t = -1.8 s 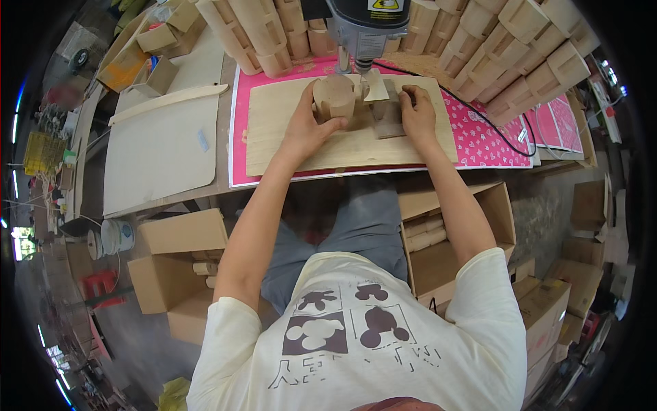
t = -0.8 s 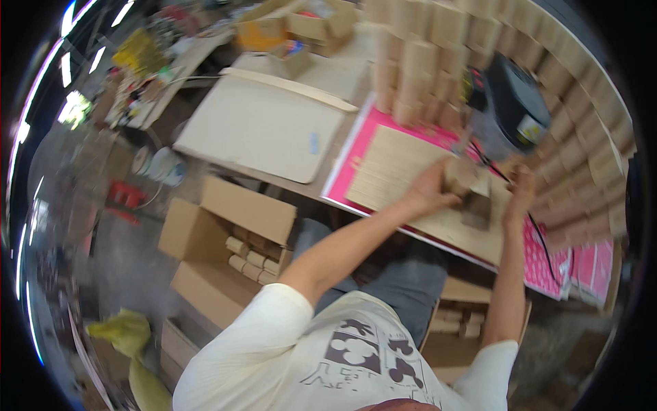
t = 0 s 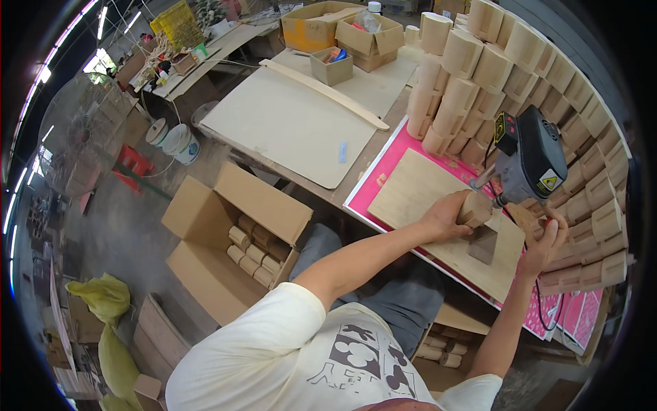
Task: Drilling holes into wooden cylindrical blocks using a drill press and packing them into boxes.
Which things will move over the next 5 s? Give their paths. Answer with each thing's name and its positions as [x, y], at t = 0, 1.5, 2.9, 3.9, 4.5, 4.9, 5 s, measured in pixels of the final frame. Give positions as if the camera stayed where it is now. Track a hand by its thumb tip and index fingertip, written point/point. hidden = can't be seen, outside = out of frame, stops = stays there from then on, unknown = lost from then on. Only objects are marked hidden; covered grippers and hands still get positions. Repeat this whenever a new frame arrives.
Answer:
notched wooden cylinder block: [474, 210] [436, 233] [430, 348] hidden hidden hidden hidden
left hand: [469, 232]/[475, 196] [434, 255]/[435, 216] [239, 255]/[243, 243] [266, 263]/[263, 269] [270, 237]/[270, 242] stops
right hand: [556, 220]/[551, 209] [438, 278]/[457, 264] [427, 344]/[424, 351] [461, 331]/[459, 329] [461, 332]/[458, 333] [455, 325]/[452, 325] [452, 321]/[450, 321]

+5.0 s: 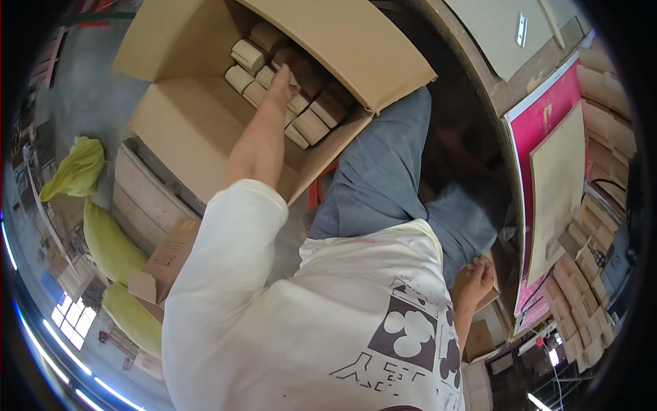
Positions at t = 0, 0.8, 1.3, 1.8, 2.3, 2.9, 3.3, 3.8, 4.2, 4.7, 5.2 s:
notched wooden cylinder block: [286, 76] [414, 86] [566, 182] [570, 192] [570, 192] [570, 197] [571, 201] [572, 203] [571, 201] [561, 196] [554, 215]
drill press feed lever: hidden hidden hidden hidden hidden [606, 262] [616, 261] [600, 280] [617, 266] [610, 240] [602, 217]
left hand: [291, 60]/[292, 65] [422, 140]/[396, 50] [545, 198]/[570, 159] [549, 207]/[575, 172] [549, 205]/[575, 174] [552, 210]/[577, 179] [553, 212]/[577, 185] [553, 212]/[578, 186] [553, 212]/[577, 184] [538, 206]/[568, 171] [534, 227]/[565, 192]
right hand: [481, 261]/[478, 257] [451, 223]/[450, 216] [446, 219]/[447, 211] [446, 217]/[447, 208] [445, 217]/[447, 208] [565, 278]/[568, 267] unknown

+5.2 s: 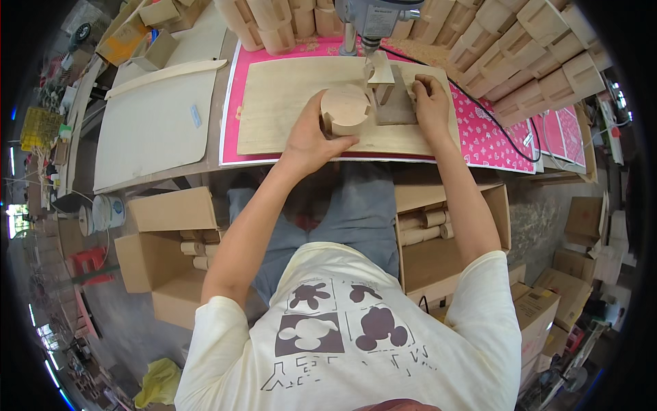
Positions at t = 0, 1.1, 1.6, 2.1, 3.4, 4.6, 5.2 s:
notched wooden cylinder block: [345, 110] [351, 75] [353, 75] [354, 74] [335, 88] [350, 75] [352, 75]
drill press feed lever: [414, 14] [414, 14] [432, 9] [442, 3] hidden [413, 14] [431, 5]
left hand: [355, 139]/[329, 89] [369, 97]/[344, 64] [371, 98]/[347, 65] [370, 96]/[347, 66] [335, 120]/[302, 81] [365, 100]/[339, 62] [369, 98]/[353, 68]
right hand: [415, 82]/[414, 78] [413, 86]/[414, 80] outside [449, 2]/outside [421, 80]/[421, 75] [416, 86]/[417, 80] outside

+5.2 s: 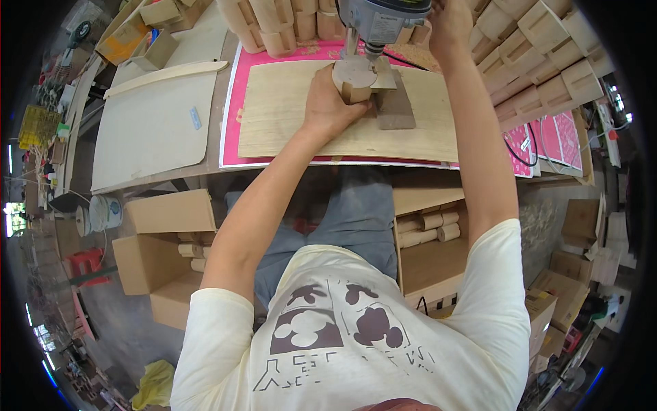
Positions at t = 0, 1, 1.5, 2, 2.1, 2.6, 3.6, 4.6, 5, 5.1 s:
notched wooden cylinder block: [353, 79] [354, 79] [344, 83] [356, 124] [376, 142] [450, 226] [425, 243] hidden hidden hidden
left hand: [370, 102]/[355, 73] [369, 102]/[352, 70] [359, 108]/[335, 72] [345, 159]/[331, 120] [353, 166]/[347, 127] [361, 163]/[367, 138] [339, 172]/[347, 145] [247, 224]/[247, 211] [215, 260]/[208, 256] [225, 265]/[218, 263]
right hand: outside outside [447, 39]/[444, 31] [357, 159]/[380, 120] [373, 174]/[398, 134] [450, 223]/[448, 230] [423, 239]/[430, 245] [402, 245]/[403, 240] [402, 216]/[400, 214] [408, 215]/[407, 213]

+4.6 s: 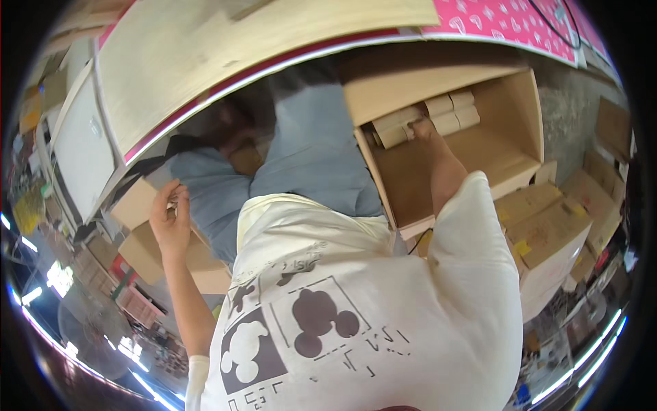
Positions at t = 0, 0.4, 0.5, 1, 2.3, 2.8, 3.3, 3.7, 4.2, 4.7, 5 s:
notched wooden cylinder block: hidden hidden hidden [244, 186] [163, 221] [126, 137] [167, 47] [175, 29] [174, 5] outside outside
left hand: [187, 193]/[180, 180] [200, 218]/[195, 215] [215, 215]/[210, 214] [242, 181]/[236, 185] [180, 233]/[155, 230] [155, 163]/[126, 173] [178, 82]/[140, 51] [181, 59]/[149, 31] [198, 31]/[155, 3] [217, 1]/outside outside
right hand: [410, 132]/[411, 125] [401, 99]/[400, 96] [408, 97]/[408, 94] [434, 109]/[437, 106] [272, 160]/[264, 141] [156, 179]/[126, 104] [177, 83]/[174, 11] [269, 117]/[258, 88] [293, 144]/[285, 130] [297, 147]/[290, 137] [287, 132]/[279, 126]

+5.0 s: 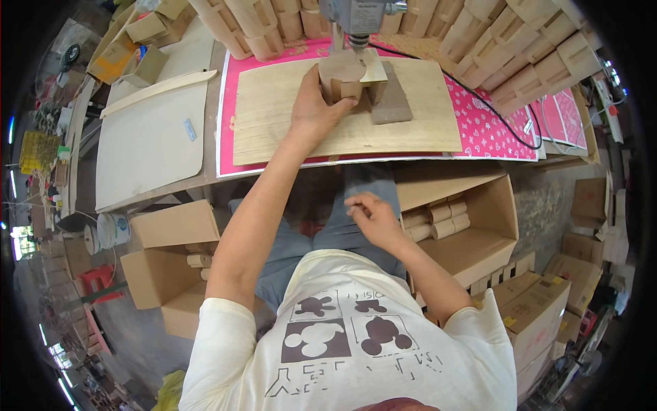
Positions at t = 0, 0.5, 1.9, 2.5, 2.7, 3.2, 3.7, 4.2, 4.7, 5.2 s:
notched wooden cylinder block: [342, 77] [348, 76] [348, 77] [326, 100] [326, 95] [341, 77] [345, 76] stops
drill press feed lever: [400, 7] outside outside hidden hidden hidden hidden [417, 10] outside [423, 5]
left hand: [354, 102]/[328, 64] [359, 101]/[327, 64] [359, 102]/[325, 67] [329, 136]/[294, 99] [338, 121]/[307, 78] [356, 102]/[329, 65] [360, 101]/[334, 64] stops
right hand: [355, 208]/[349, 202] outside outside [399, 83]/[404, 76] [398, 83]/[402, 78] [396, 85]/[400, 81] [396, 86]/[399, 81] outside outside outside

